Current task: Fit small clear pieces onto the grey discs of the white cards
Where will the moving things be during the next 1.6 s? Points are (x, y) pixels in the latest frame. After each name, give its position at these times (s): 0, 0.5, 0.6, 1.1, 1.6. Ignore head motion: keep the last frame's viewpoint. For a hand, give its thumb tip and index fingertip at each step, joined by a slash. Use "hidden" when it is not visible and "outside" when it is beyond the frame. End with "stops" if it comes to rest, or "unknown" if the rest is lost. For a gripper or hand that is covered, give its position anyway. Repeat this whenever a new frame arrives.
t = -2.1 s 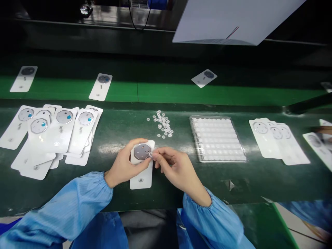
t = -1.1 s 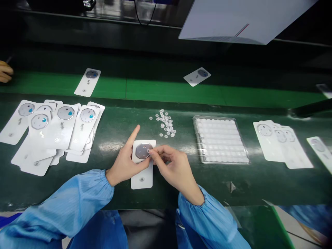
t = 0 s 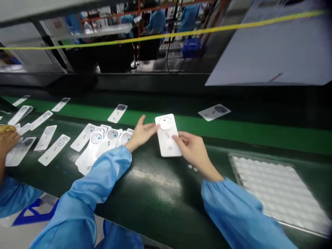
white card with grey disc: (168, 136) (165, 110) stops
white card with grey disc: (117, 113) (123, 107) (144, 123) (162, 186) (166, 191)
left hand: (153, 128)/(146, 118) (136, 104)/(135, 106) (149, 121)/(148, 121) (171, 173)/(169, 171) (170, 177)/(169, 179)
right hand: (170, 135)/(169, 139) (168, 133)/(165, 134) (164, 143)/(160, 145) (181, 181)/(177, 179) (176, 182)/(170, 175)

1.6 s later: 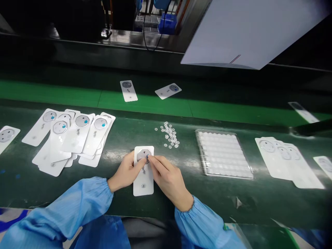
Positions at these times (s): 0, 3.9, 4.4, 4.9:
white card with grey disc: (168, 91) (151, 174) (150, 171) (152, 170)
left hand: (147, 159)/(146, 160) (160, 160)/(155, 160) (164, 159)/(158, 159) (165, 157)/(158, 155)
right hand: (152, 163)/(147, 157) (168, 167)/(162, 162) outside/(272, 241) (270, 227)/(266, 228)

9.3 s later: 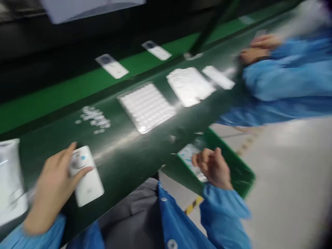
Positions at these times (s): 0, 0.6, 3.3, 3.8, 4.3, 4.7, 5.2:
white card with grey disc: hidden (103, 171) (175, 98) (179, 94) stops
white card with grey disc: (112, 66) (112, 66) (112, 66) (58, 93) (77, 147) (103, 171) (108, 172)
right hand: (214, 150)/(200, 165) (93, 167)/(81, 167) (191, 159)/(191, 161) unknown

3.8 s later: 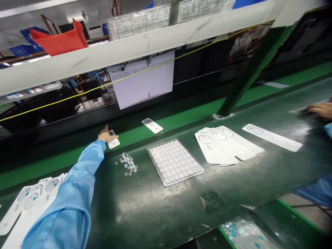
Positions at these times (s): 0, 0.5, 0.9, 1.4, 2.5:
white card with grey disc: (112, 139) (112, 181) (127, 218) (131, 222) (133, 227)
left hand: (121, 129)/(111, 126) (105, 165)/(104, 155) (107, 197)/(110, 187) (108, 201)/(112, 190) (110, 200)/(115, 189)

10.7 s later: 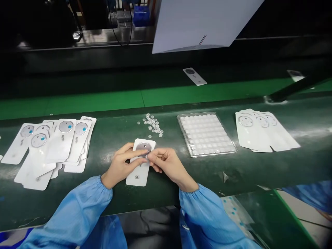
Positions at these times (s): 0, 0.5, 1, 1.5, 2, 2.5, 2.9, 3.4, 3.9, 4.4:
white card with grey disc: (61, 140) (61, 140) (61, 140) (61, 140) (61, 140) (61, 140) (61, 140) (61, 140) (59, 143) (103, 145)
white card with grey disc: (141, 163) (139, 160) (140, 159) (139, 159) (139, 158) (140, 158) (137, 159) (124, 156) (110, 122) (96, 90)
small clear round piece: (147, 157) (146, 156) (147, 149) (146, 149) (146, 148) hidden hidden hidden hidden hidden
left hand: (146, 160)/(149, 153) (144, 157)/(146, 153) (144, 155)/(133, 132) (143, 155)/(132, 131) (143, 154)/(128, 130) (143, 154)/(124, 129) (143, 151)/(140, 147) (130, 138)/(129, 140) (65, 137)/(55, 130) (105, 134)/(102, 127)
right hand: (147, 154)/(150, 163) (147, 155)/(147, 160) (148, 150)/(148, 155) (147, 149)/(148, 155) (146, 149)/(148, 155) (145, 149)/(145, 149) (144, 148)/(138, 147) (135, 162)/(134, 162) unknown

